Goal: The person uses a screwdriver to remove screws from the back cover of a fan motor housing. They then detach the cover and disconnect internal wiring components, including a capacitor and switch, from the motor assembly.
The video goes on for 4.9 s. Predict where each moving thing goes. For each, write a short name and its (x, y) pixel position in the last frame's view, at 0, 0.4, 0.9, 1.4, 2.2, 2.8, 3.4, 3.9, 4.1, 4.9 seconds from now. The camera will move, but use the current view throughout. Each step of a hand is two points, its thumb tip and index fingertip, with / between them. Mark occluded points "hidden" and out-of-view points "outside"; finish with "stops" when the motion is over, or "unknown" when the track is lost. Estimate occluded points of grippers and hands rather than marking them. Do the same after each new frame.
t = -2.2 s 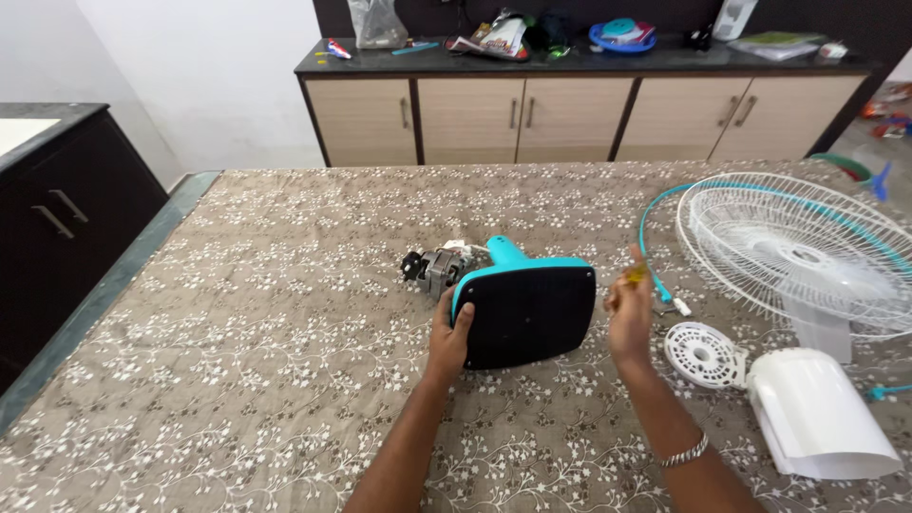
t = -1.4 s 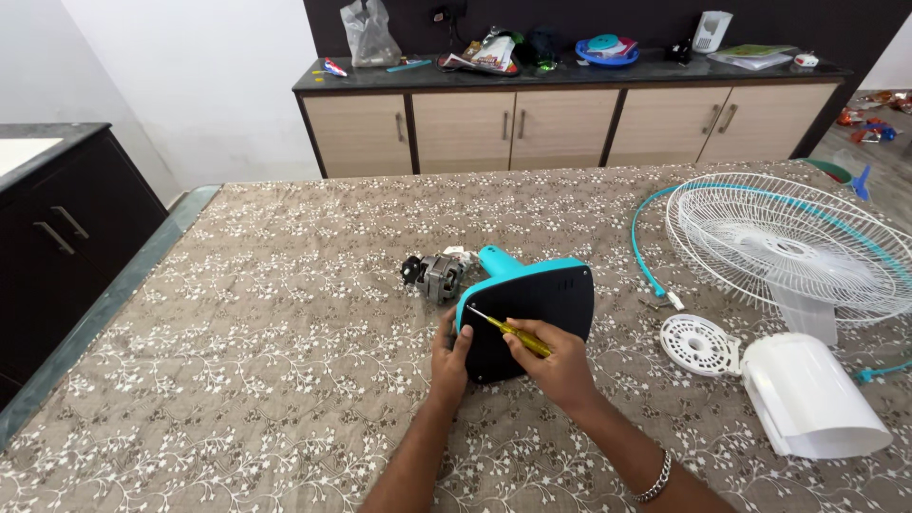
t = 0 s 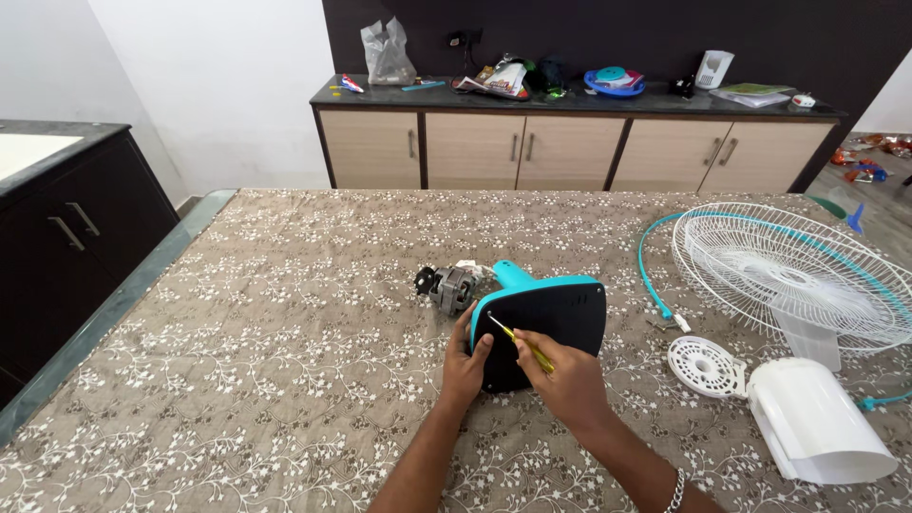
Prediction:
yellow screwdriver: (524, 345) (523, 343) (522, 339) (511, 336) (502, 331) (494, 325) stops
left hand: (490, 334)/(477, 304) (491, 335)/(476, 303) (491, 333)/(476, 302) (491, 327)/(477, 301) (482, 309)/(489, 298) stops
right hand: (519, 346)/(518, 329) (520, 344)/(519, 328) (518, 340)/(517, 328) (505, 349)/(530, 352) (496, 360)/(499, 342) (500, 359)/(493, 334) (512, 362)/(490, 356) (497, 361)/(496, 339) (504, 357)/(490, 344) (506, 359)/(486, 353)

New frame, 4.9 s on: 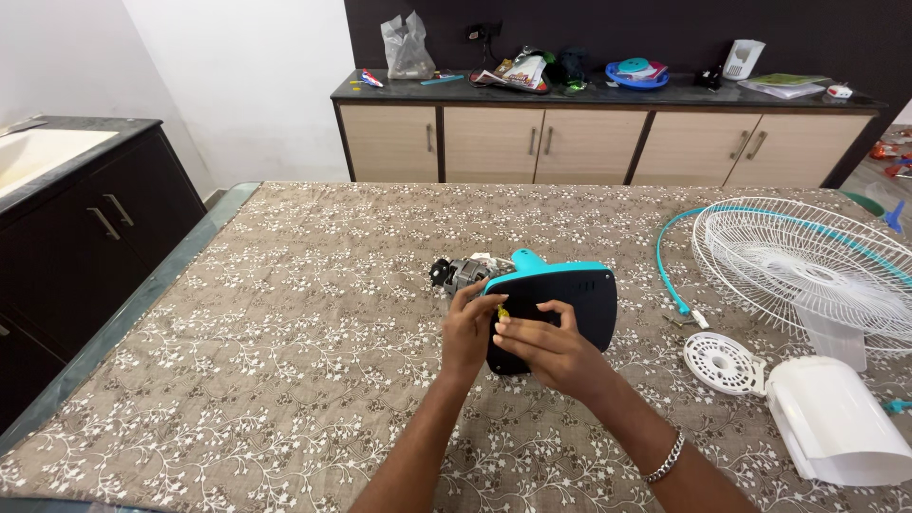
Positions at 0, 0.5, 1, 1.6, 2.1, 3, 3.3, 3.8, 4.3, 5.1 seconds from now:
yellow screwdriver: (503, 315) (503, 318) (505, 314) (507, 313) (497, 319) (501, 324) (498, 320) (504, 322) (503, 324) (538, 341)
left hand: (492, 304)/(502, 294) (494, 303)/(496, 297) (494, 305)/(496, 294) (497, 323)/(481, 286) (489, 321)/(473, 285) (490, 323)/(473, 287) (491, 322)/(474, 286) (492, 323)/(476, 285) (486, 309)/(483, 290) (492, 305)/(491, 296)
right hand: (517, 349)/(497, 342) (509, 359)/(500, 342) (517, 346)/(509, 333) (515, 339)/(512, 331) (507, 350)/(497, 342) (499, 349)/(500, 340) (498, 354)/(497, 330) (502, 351)/(502, 335) (510, 350)/(504, 341) (530, 354)/(527, 332)

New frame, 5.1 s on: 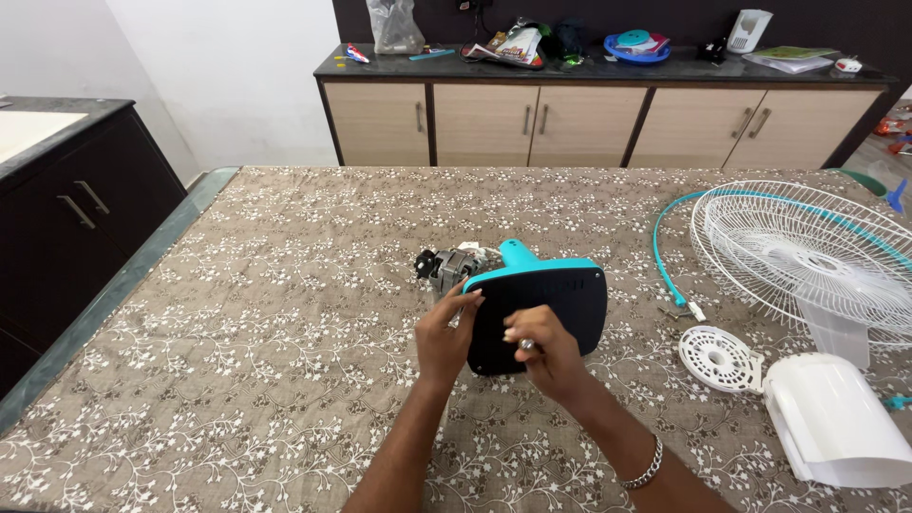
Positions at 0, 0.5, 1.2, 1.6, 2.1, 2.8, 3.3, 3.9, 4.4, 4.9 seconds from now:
teal fan base with black bottom cover and attached motor: (533, 309) (536, 312) (538, 312) (536, 314) (527, 314) (528, 314) (523, 311) (504, 310) (525, 314) (521, 317)
yellow screwdriver: (523, 342) (541, 318) (604, 315) (608, 322) (597, 328) (588, 333) (585, 335) (576, 341) (592, 329) (597, 333)
left hand: (476, 301)/(475, 292) (479, 295)/(483, 288) (496, 294)/(478, 288) (478, 297)/(483, 289) (476, 285)/(460, 288) (470, 290)/(470, 287) (471, 289)/(454, 289) (443, 279)/(427, 289) (466, 292)/(465, 285) (459, 288)/(447, 292)
right hand: (514, 355)/(511, 332) (527, 320)/(539, 310) (581, 306)/(606, 307) (583, 311)/(604, 323) (574, 318)/(590, 324) (569, 323)/(583, 327) (566, 324)/(581, 327) (555, 332)/(571, 330) (573, 318)/(581, 308) (573, 319)/(589, 307)

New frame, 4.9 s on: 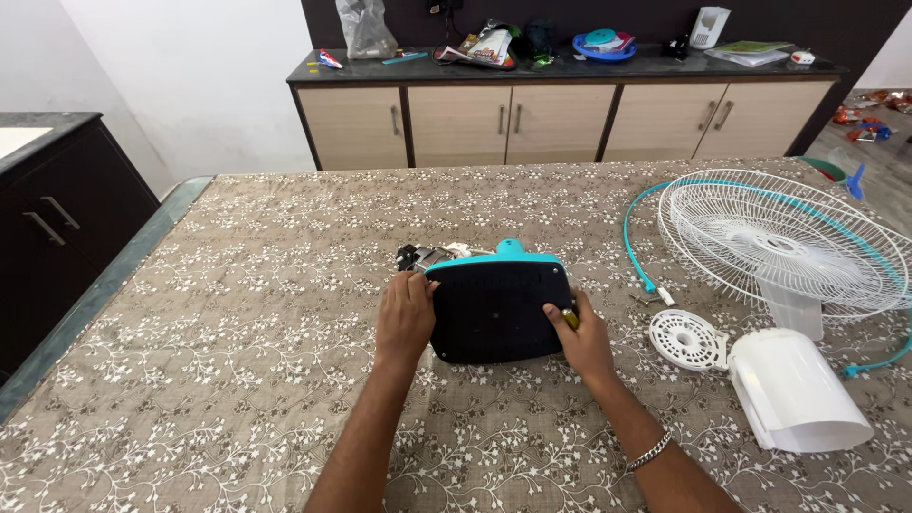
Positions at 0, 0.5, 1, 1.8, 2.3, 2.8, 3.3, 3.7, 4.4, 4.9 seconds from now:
teal fan base with black bottom cover and attached motor: (496, 305) (495, 305) (495, 305) (500, 307) (505, 307) (504, 309) (526, 286) (505, 259) stops
yellow screwdriver: (570, 318) (568, 321) (567, 320) (574, 315) (689, 274) (693, 288) (655, 269) (528, 354) (517, 363) (517, 361)
small metal screw: (443, 355) (443, 355) (443, 355) (443, 355) (443, 355) (443, 355) (443, 355) (443, 355) (478, 328) (482, 329)
left hand: (435, 280)/(424, 285) (434, 274)/(422, 291) (447, 277)/(441, 302) (533, 323)/(529, 318) (467, 296)/(415, 268) (465, 317)/(446, 295) (481, 306)/(472, 293) (470, 305)/(467, 290) (472, 310)/(456, 287) (477, 309)/(464, 288)
right hand: (546, 305)/(562, 293) (544, 309)/(560, 299) (544, 310)/(561, 299) (540, 315)/(536, 314) (669, 275)/(669, 281) (680, 297)/(687, 297) (668, 253)/(649, 258) (519, 352)/(524, 348) (504, 366)/(510, 358) (505, 363)/(507, 359)

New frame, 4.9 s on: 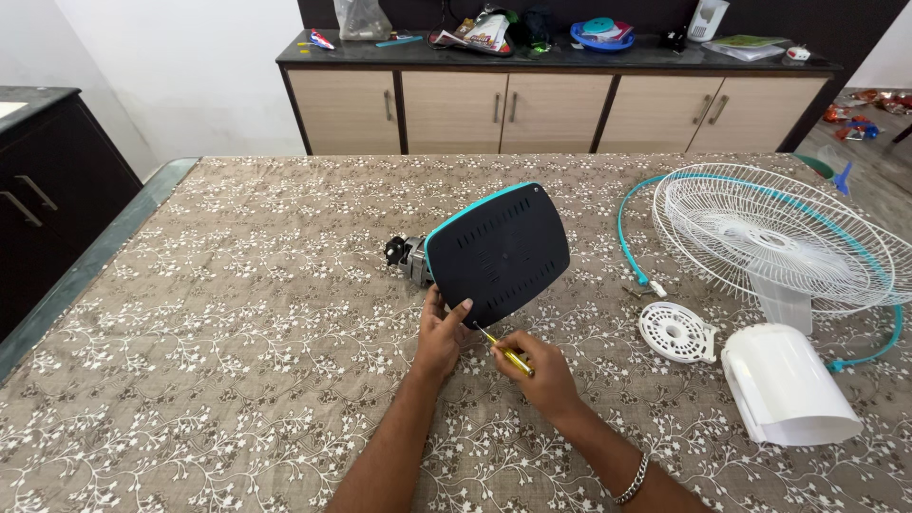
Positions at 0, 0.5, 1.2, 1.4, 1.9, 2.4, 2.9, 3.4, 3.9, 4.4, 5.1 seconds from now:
right hand: (495, 356)/(498, 352) (495, 353)/(499, 352) (509, 339)/(481, 365) (509, 338)/(491, 356) (500, 348)/(503, 344) (503, 348)/(512, 326) (503, 349)/(500, 337) (506, 338)/(508, 334) (502, 352)/(512, 331) (509, 357)/(509, 343) (513, 350)/(514, 334)

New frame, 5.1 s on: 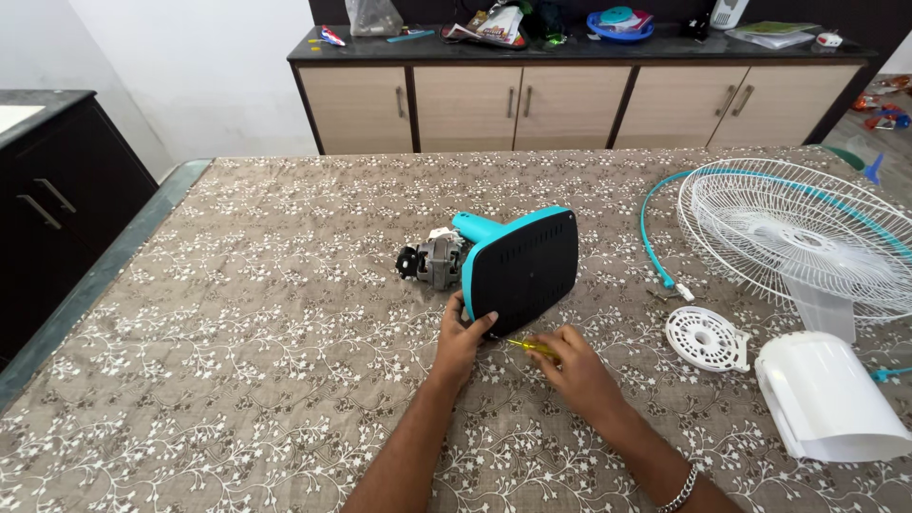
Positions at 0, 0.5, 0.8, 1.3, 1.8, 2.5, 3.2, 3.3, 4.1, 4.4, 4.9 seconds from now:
teal fan base with black bottom cover and attached motor: (519, 269) (518, 269) (520, 271) (522, 285) (526, 285) (524, 282) (520, 281) (514, 282) (493, 288) stops
yellow screwdriver: (529, 346) (526, 349) (520, 359) (527, 352) (509, 335) (513, 320) (601, 300) (604, 300) (580, 308) (599, 311) (628, 328)
small metal screw: (490, 336) (491, 334) (483, 341) (483, 341) (471, 343) (474, 340) (474, 337) (471, 337) (520, 336) (545, 335) (604, 326)
left hand: (494, 315)/(478, 293) (493, 315)/(477, 292) (497, 314)/(482, 290) (469, 320)/(451, 283) (482, 350)/(474, 331) (474, 340)/(468, 333) (471, 333)/(464, 330) (467, 335)/(459, 331) (456, 333)/(449, 329) (531, 339)/(528, 329) (588, 333)/(592, 329)
right hand: (535, 359)/(535, 341) (533, 359)/(531, 346) (526, 373)/(517, 354) (529, 360)/(532, 347) (516, 342)/(512, 327) (517, 329)/(524, 322) (570, 304)/(589, 307) (577, 301)/(591, 307) (546, 320)/(567, 316) (584, 307)/(568, 316) (594, 334)/(586, 331)

